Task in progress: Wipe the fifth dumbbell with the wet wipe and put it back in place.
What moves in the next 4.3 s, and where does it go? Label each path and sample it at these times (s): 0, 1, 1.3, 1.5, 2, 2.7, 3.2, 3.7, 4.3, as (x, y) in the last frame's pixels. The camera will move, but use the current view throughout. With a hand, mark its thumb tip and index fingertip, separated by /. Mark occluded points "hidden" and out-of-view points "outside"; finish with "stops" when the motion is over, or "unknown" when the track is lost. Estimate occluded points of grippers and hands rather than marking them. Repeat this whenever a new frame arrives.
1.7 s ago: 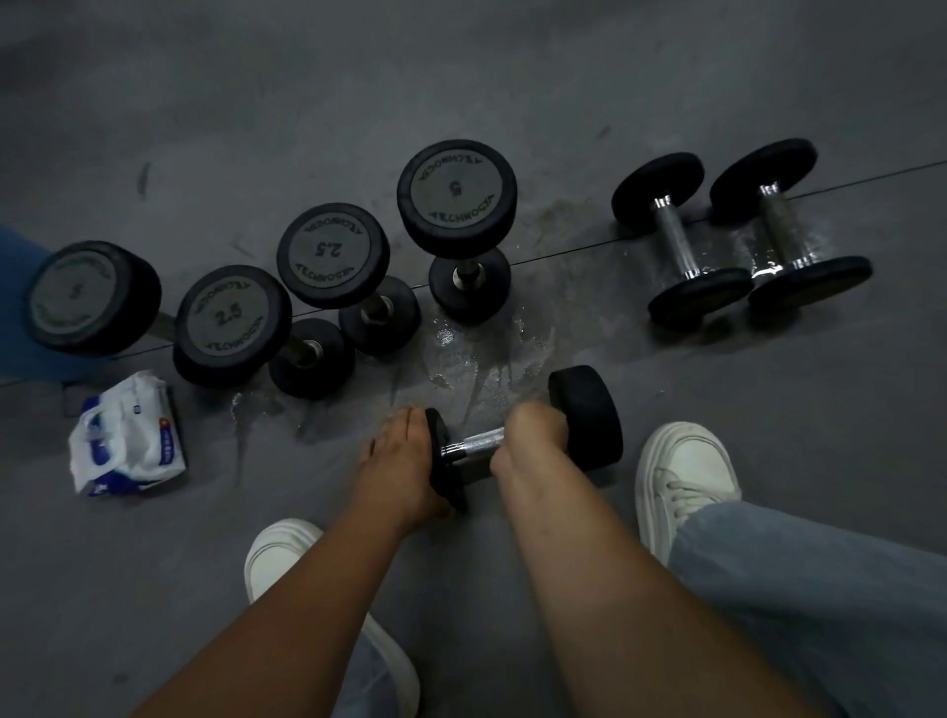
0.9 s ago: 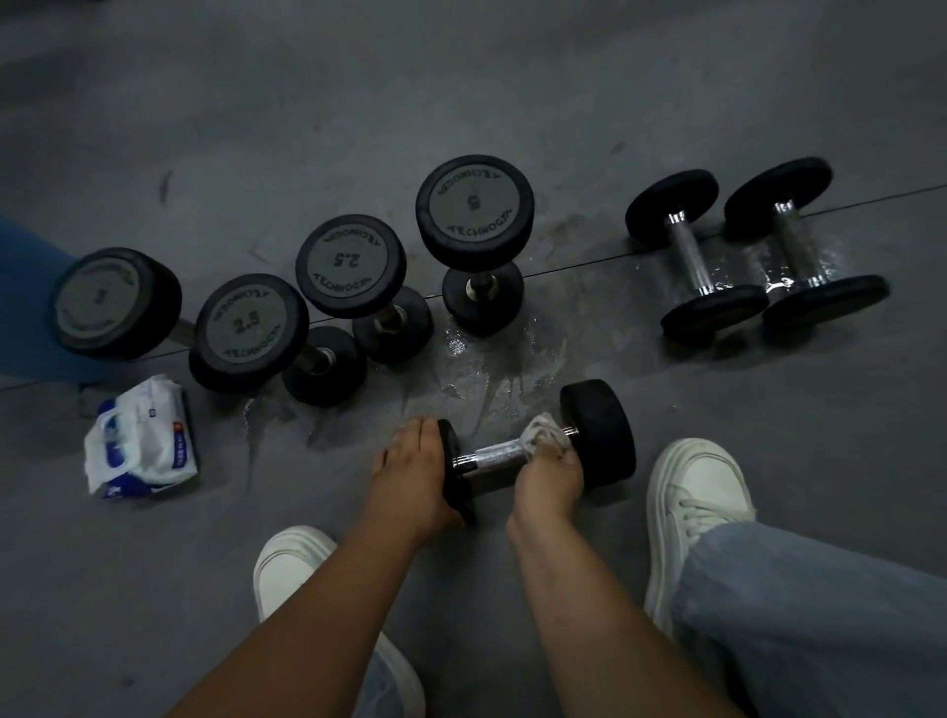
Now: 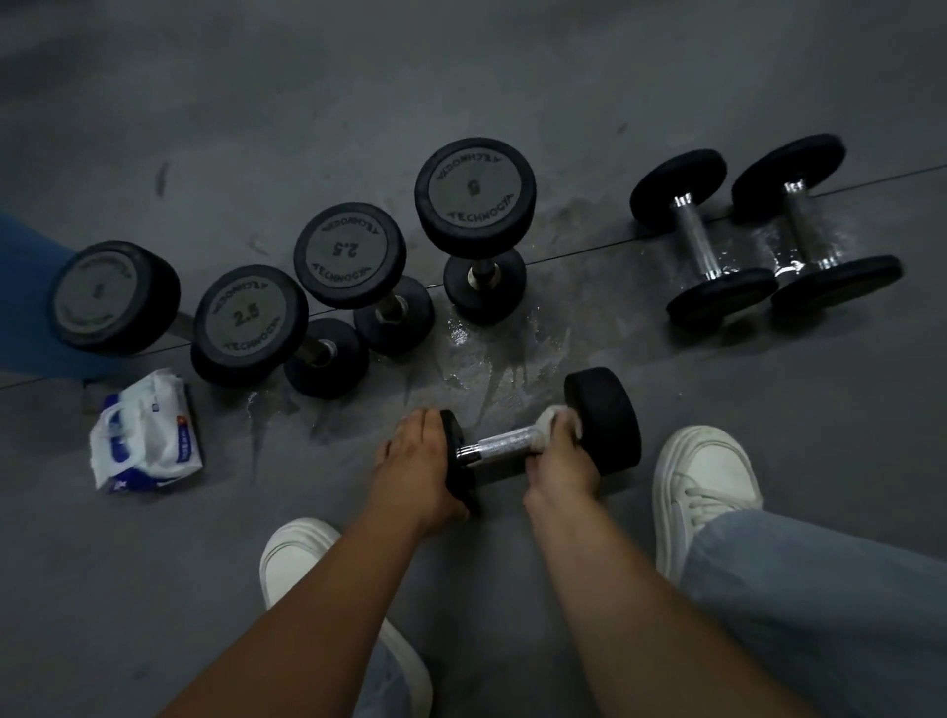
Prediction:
crumpled white wet wipe: (552, 425) (540, 444) (551, 488) (565, 458) (568, 437) (563, 432) (557, 471) (550, 430) (538, 435)
right hand: (560, 424)/(540, 439) (561, 404)/(538, 426) (554, 482)/(552, 482) (546, 460)/(556, 449) (557, 443)/(556, 441) (565, 419)/(548, 427) (572, 461)/(552, 452) (549, 402)/(542, 408) (523, 450)/(535, 423)

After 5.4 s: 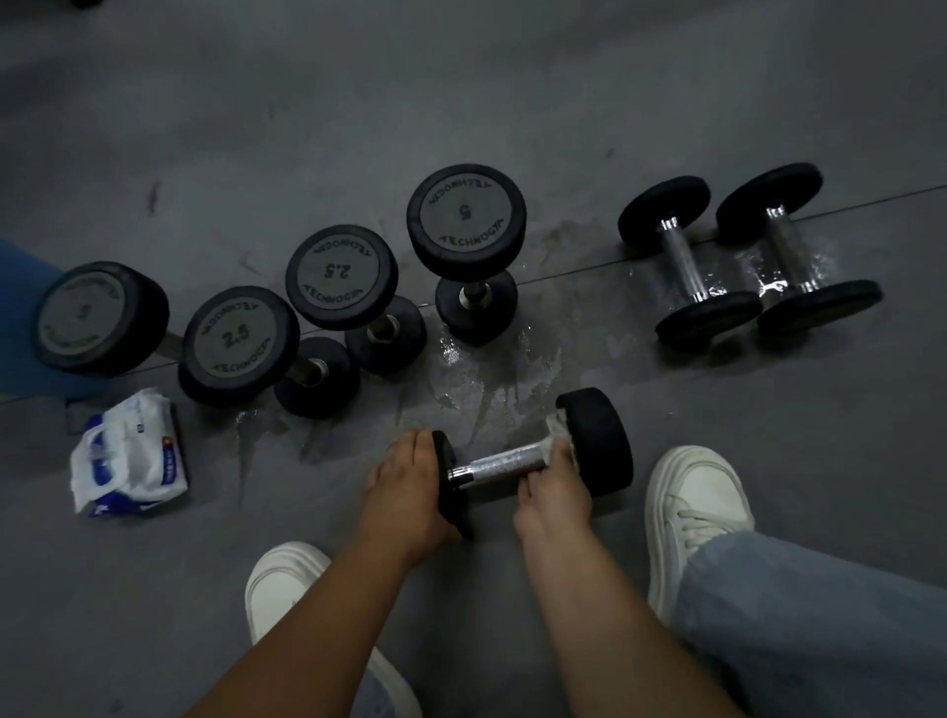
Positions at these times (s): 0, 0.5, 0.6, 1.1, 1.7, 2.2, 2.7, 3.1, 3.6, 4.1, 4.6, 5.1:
black dumbbell with chrome handle: (511, 460) (511, 460) (511, 459) (510, 458) (511, 455) (511, 452) (508, 452) (508, 450) (506, 436) (516, 460) (510, 442) (510, 431)
crumpled white wet wipe: (556, 434) (542, 474) (543, 469) (547, 463) hidden hidden hidden hidden hidden hidden hidden hidden
left hand: (461, 536)/(432, 433) (463, 534)/(434, 435) (461, 535)/(433, 432) (458, 529)/(435, 438) (460, 506)/(433, 427) (456, 520)/(430, 430) (453, 523)/(428, 423) (454, 522)/(432, 416) (459, 504)/(422, 402) (470, 511)/(437, 426) (465, 480)/(419, 414) (460, 507)/(423, 403)
right hand: (550, 429)/(534, 433) (522, 467)/(522, 473) (531, 454)/(522, 460) (537, 460)/(528, 445) (458, 487)/(454, 453) (465, 508)/(468, 468) (508, 460)/(504, 440) (497, 468)/(476, 460) (486, 446)/(476, 441) (505, 477)/(496, 461) (502, 446)/(493, 444) (500, 449)/(478, 433)

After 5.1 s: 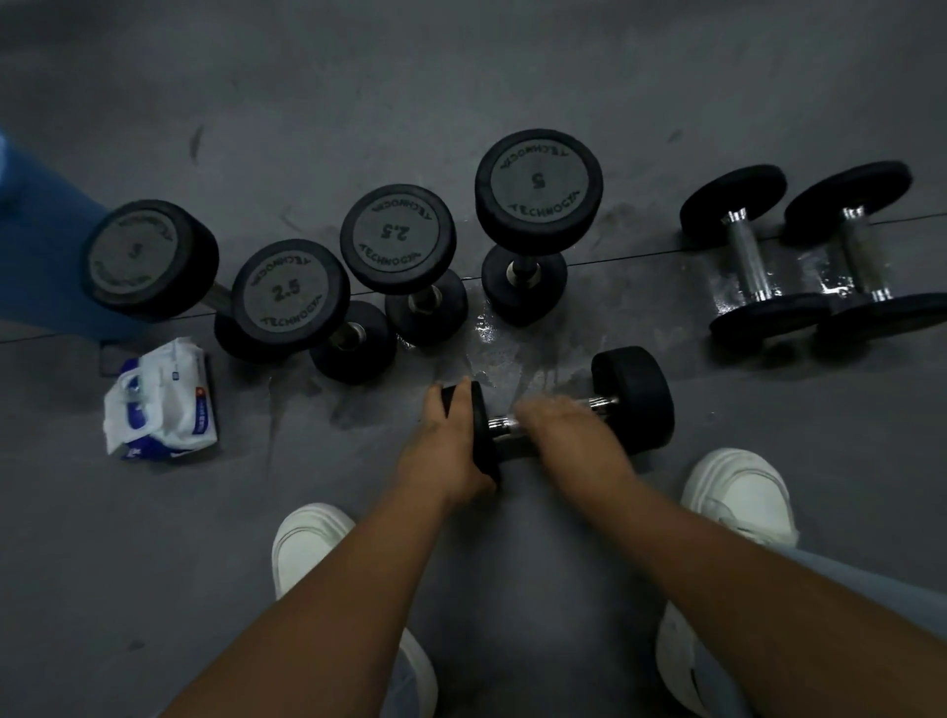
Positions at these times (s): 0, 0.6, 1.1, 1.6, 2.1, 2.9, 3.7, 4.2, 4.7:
black dumbbell with chrome handle: (552, 415) (550, 412) (551, 413) (549, 412) (558, 458) (549, 432) (548, 417) (546, 410) (554, 436)
crumpled white wet wipe: hidden (528, 406) hidden hidden hidden hidden hidden (548, 414) (545, 429)
left hand: (494, 486)/(464, 378) (491, 486)/(463, 371) (496, 475)/(466, 371) (510, 476)/(460, 362) (509, 490)/(477, 407) (495, 497)/(470, 381) (502, 473)/(464, 372) (501, 456)/(464, 365) (503, 452)/(472, 391)
right hand: (542, 431)/(518, 413) (545, 413)/(533, 404) (523, 417)/(517, 411) (549, 403)/(545, 399) (574, 456)/(561, 448) (567, 437)/(549, 412) (549, 431)/(533, 399) (523, 441)/(498, 408) (555, 431)/(541, 422)

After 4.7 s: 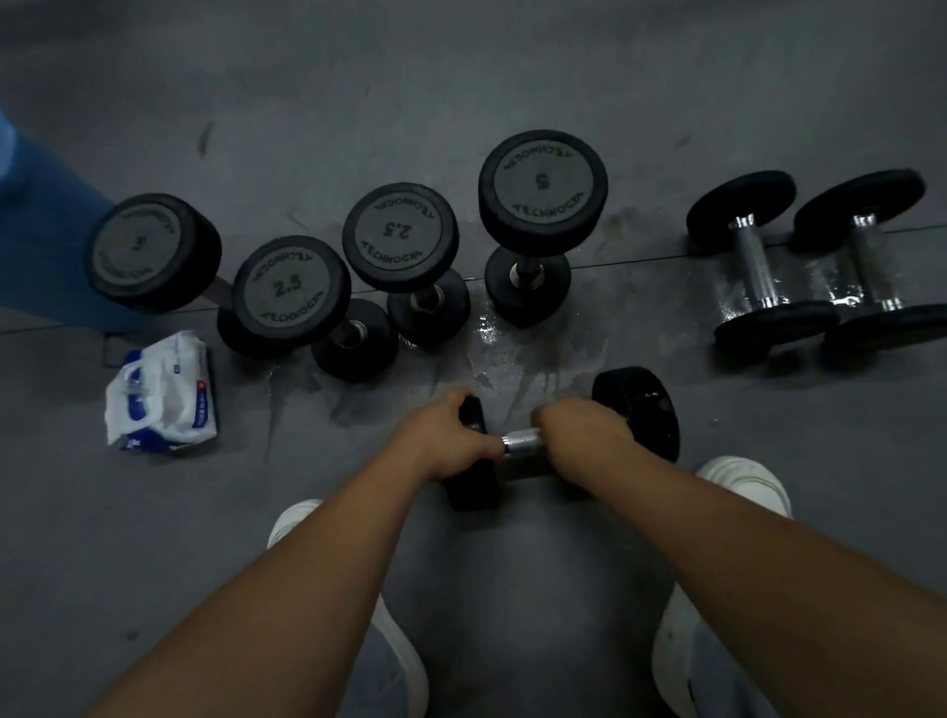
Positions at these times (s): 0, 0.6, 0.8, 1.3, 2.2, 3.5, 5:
black dumbbell with chrome handle: (553, 437) (549, 432) (547, 426) (547, 424) (539, 396) (543, 399) (555, 419)
crumpled white wet wipe: (543, 429) (538, 448) (536, 444) (531, 435) hidden hidden hidden
left hand: (501, 452)/(471, 389) (500, 499)/(467, 394) (496, 496)/(465, 387) (494, 492)/(464, 382) (499, 454)/(443, 361) (496, 467)/(455, 363) (496, 481)/(470, 366)
right hand: (555, 432)/(541, 423) (491, 463)/(478, 452) (556, 449)/(539, 398) (534, 424)/(532, 419) (530, 417)/(523, 386) (512, 406)/(504, 400) (555, 417)/(541, 405)

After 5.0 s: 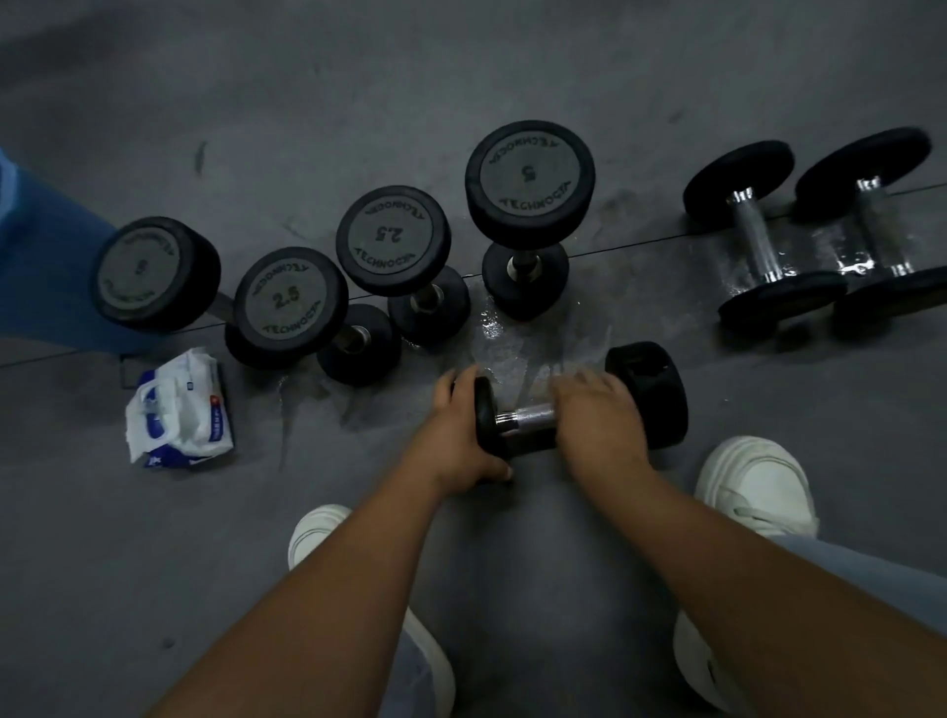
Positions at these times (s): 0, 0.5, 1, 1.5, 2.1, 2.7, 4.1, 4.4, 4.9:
black dumbbell with chrome handle: (561, 412) (558, 395) (553, 390) (573, 485) (566, 466) (565, 436) (560, 427) (560, 440) (552, 429)
crumpled white wet wipe: hidden hidden (533, 384) (559, 477) (590, 444) (547, 441) hidden (538, 439) hidden
left hand: (506, 478)/(473, 365) (507, 439)/(472, 357) (508, 449)/(479, 358) (512, 547)/(486, 453) (509, 527)/(484, 420) (509, 469)/(460, 393) (508, 458)/(471, 392) (521, 463)/(457, 396) (512, 507)/(468, 402)
right hand: (560, 411)/(546, 399) (528, 406)/(519, 389) (515, 414)/(538, 375) (567, 478)/(567, 473) (576, 461)/(574, 448) (563, 455)/(561, 415) (557, 429)/(542, 416) (546, 448)/(543, 436) (544, 436)/(529, 426)

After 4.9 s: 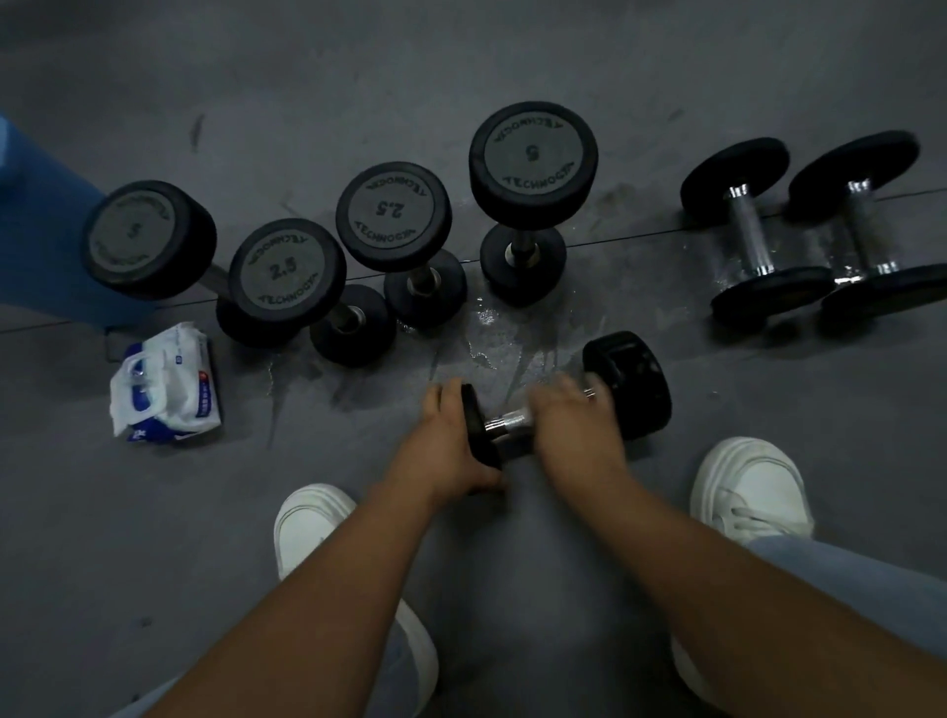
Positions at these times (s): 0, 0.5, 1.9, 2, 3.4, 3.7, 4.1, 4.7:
black dumbbell with chrome handle: (545, 412) (541, 399) (546, 394) (544, 393) (543, 404) (542, 400) (541, 397) (539, 385)
left hand: (502, 487)/(462, 383) (498, 462)/(446, 372) (488, 403)/(441, 343) (486, 398)/(437, 340) (484, 466)/(449, 365) (484, 464)/(446, 359) (487, 462)/(438, 364) (491, 435)/(439, 349)
right hand: (537, 417)/(522, 409) (537, 407)/(523, 387) (561, 397)/(559, 386) (543, 396)/(538, 391) (504, 433)/(487, 421) (518, 417)/(513, 402) (556, 386)/(546, 376) (540, 390)/(527, 371)

